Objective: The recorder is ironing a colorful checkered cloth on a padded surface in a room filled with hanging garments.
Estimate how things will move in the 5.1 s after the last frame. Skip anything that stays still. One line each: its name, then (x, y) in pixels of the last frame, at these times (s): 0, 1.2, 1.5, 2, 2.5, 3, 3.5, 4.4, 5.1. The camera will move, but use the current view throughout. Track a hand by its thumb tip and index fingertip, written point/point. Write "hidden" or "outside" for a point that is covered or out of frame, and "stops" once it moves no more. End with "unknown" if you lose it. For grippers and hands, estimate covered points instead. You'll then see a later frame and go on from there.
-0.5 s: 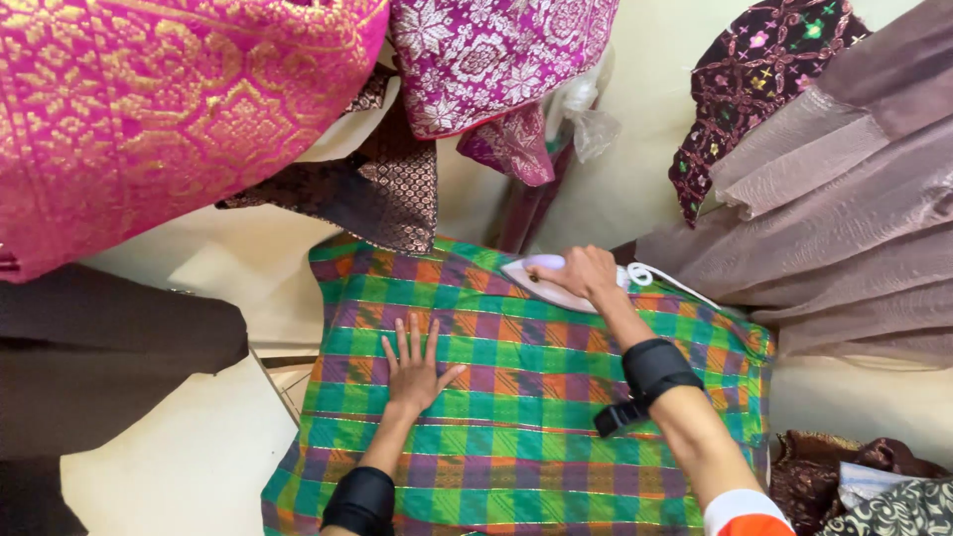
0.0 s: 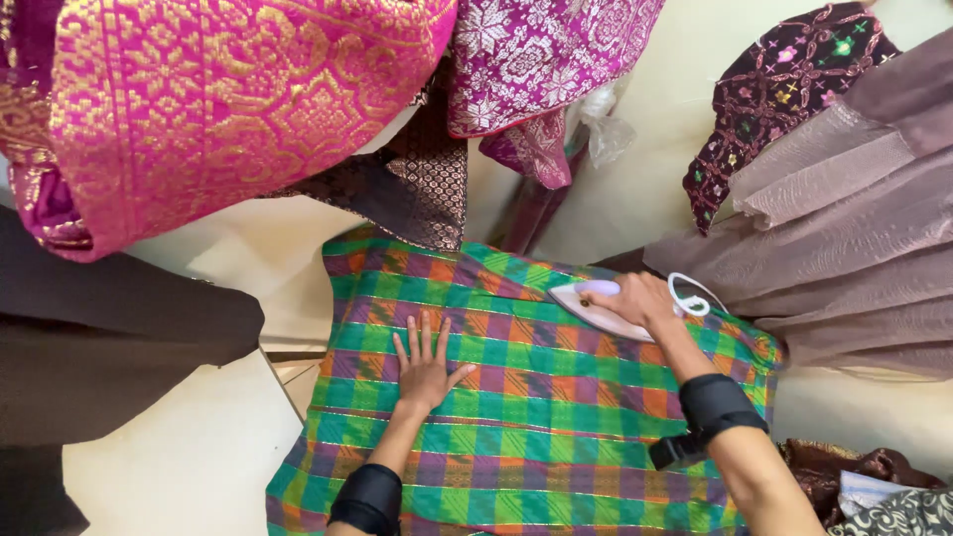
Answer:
white and lilac clothes iron: (608, 308) (510, 285) (496, 284) (495, 287) (481, 291) (456, 281) (532, 316) (634, 337) (600, 344)
left hand: (474, 367)/(443, 318) (464, 365)/(438, 322) (462, 367)/(439, 322) (425, 370)/(392, 331) (425, 371)/(392, 331) (426, 372)/(392, 331) (423, 370)/(392, 328) (418, 369)/(389, 325) (517, 398)/(486, 346)
right hand: (585, 302)/(624, 297) (481, 278)/(525, 271) (464, 276)/(505, 273) (464, 274)/(503, 272) (450, 281)/(484, 272) (420, 267)/(459, 260) (506, 306)/(545, 305) (611, 323)/(644, 327) (576, 336)/(610, 338)

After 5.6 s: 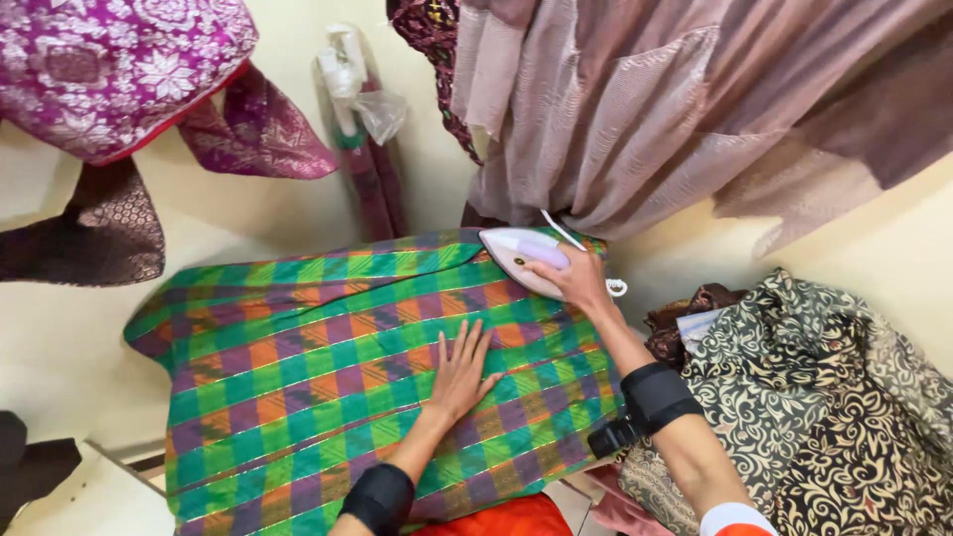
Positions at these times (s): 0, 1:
white and lilac clothes iron: (532, 261) (639, 264)
left hand: (501, 375)/(486, 329) (436, 367)/(438, 360)
right hand: (527, 270)/(546, 254) (650, 276)/(658, 271)

